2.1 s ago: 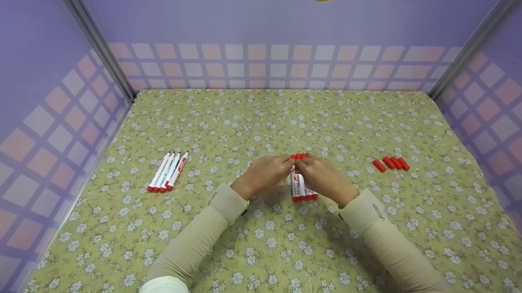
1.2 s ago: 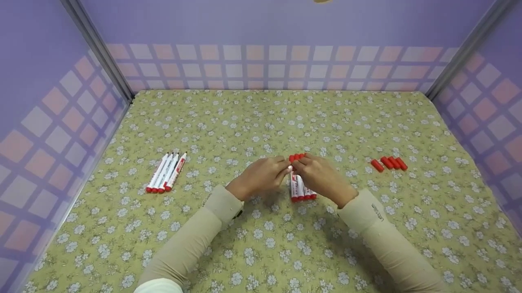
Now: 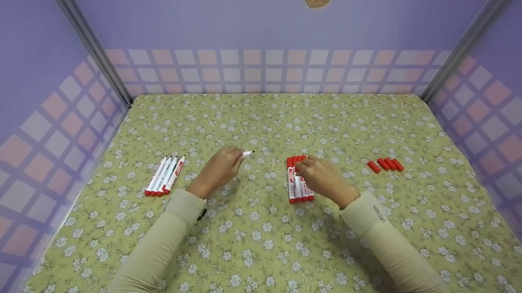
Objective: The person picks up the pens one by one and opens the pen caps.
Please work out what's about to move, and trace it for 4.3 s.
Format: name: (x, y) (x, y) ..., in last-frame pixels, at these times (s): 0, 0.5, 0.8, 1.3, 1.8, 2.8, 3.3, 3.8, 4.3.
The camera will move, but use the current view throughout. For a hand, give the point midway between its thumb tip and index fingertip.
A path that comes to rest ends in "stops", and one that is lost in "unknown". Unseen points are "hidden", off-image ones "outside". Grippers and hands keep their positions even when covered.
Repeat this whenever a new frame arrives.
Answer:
white marker pen with red end: (235, 160) (200, 153) (181, 154) (161, 160) (152, 168) (152, 173) stops
red pen cap: (298, 170) (298, 171) (298, 170) (298, 172) (298, 172) (299, 173) (301, 170) (311, 162) (323, 160)
left hand: (243, 153) (207, 144) (186, 143) (165, 151) (154, 156) (153, 160) (158, 154) (185, 151) (218, 157)
right hand: (295, 169) (296, 169) (298, 169) (298, 171) (297, 173) (298, 173) (298, 170) (307, 161) (318, 158)

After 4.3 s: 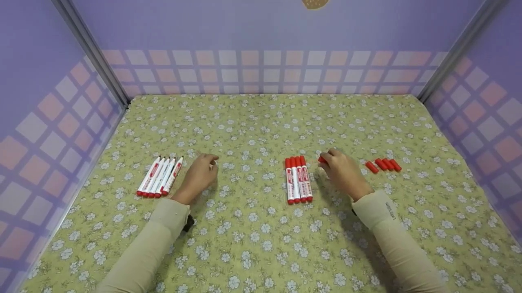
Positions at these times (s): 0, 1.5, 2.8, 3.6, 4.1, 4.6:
red pen cap: (321, 160) (356, 165) (363, 167) stops
left hand: (216, 158) (277, 173) (290, 173) (285, 169) (283, 168) (289, 165)
right hand: (316, 159) (350, 163) (358, 166) stops

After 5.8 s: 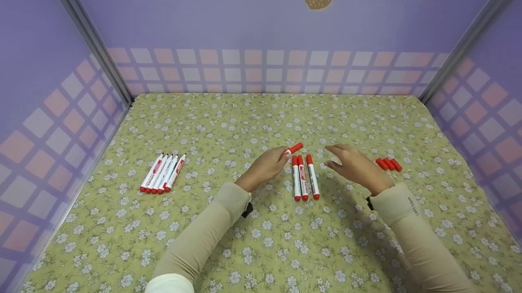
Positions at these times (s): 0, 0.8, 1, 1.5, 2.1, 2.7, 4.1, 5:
white marker pen with red end: (278, 157) (276, 159) (276, 158) (277, 160) (273, 163) (275, 165) (276, 168) (270, 167)
red pen cap: (296, 147) (300, 160) (301, 161) (300, 161) (298, 163) hidden hidden hidden
left hand: (290, 151) (294, 158) (295, 159) (292, 160) (290, 163) (291, 166) (287, 172) (274, 167)
right hand: (322, 152) (295, 160) (296, 164) (298, 165) (295, 165) (294, 166) (290, 165) (294, 157)

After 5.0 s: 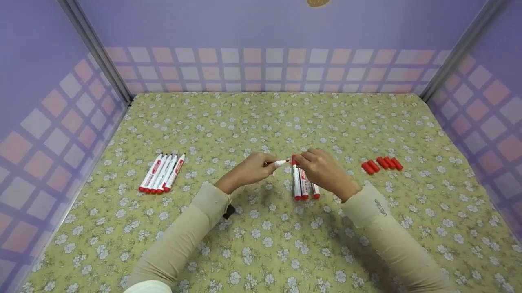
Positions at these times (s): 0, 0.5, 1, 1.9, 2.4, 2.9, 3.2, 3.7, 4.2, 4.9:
white marker pen with red end: (269, 167) (251, 162) (228, 159) (181, 152) (159, 155) (147, 163) (145, 166) (146, 169) stops
left hand: (274, 166) (258, 162) (236, 156) (186, 143) (163, 145) (148, 153) (146, 156) (147, 159) (152, 155) (193, 152)
right hand: (293, 157) (296, 157) (297, 157) (298, 156) (299, 157) (299, 160) (300, 161) (300, 163) (302, 163) (316, 158)

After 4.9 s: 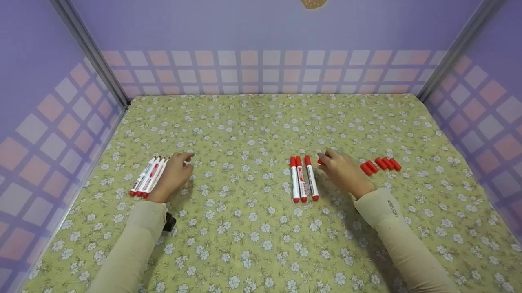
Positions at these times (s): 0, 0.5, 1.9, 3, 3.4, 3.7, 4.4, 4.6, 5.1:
red pen cap: (321, 161) (336, 163) (352, 169) (353, 169) hidden hidden hidden hidden hidden
left hand: (190, 156) (231, 161) (288, 165) (292, 171) (294, 171) (292, 172) (291, 171) (289, 170) (286, 169)
right hand: (314, 159) (330, 159) (347, 167) (348, 167) (347, 167) (346, 166) (346, 158) (344, 155) (340, 153)

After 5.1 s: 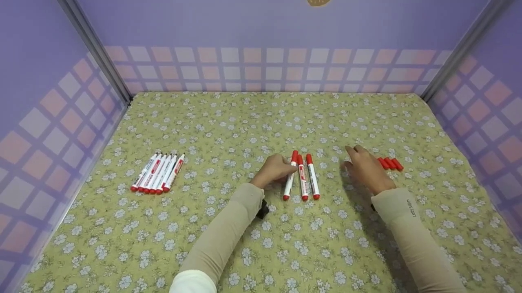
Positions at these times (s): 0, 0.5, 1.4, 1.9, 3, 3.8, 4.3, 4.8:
white marker pen with red end: (290, 178) (284, 167) (277, 165) (270, 168) (269, 172) (269, 171) (253, 164) (233, 157)
red pen cap: (294, 155) (302, 156) (298, 166) (294, 172) (290, 173) (292, 172) (294, 171) (296, 169)
left hand: (288, 167) (292, 160) (293, 164) (288, 168) (285, 171) (279, 168) (262, 161) (242, 152)
right hand: (342, 152) (328, 155) (294, 166) (289, 173) (287, 173) (289, 169) (291, 170) (294, 170)

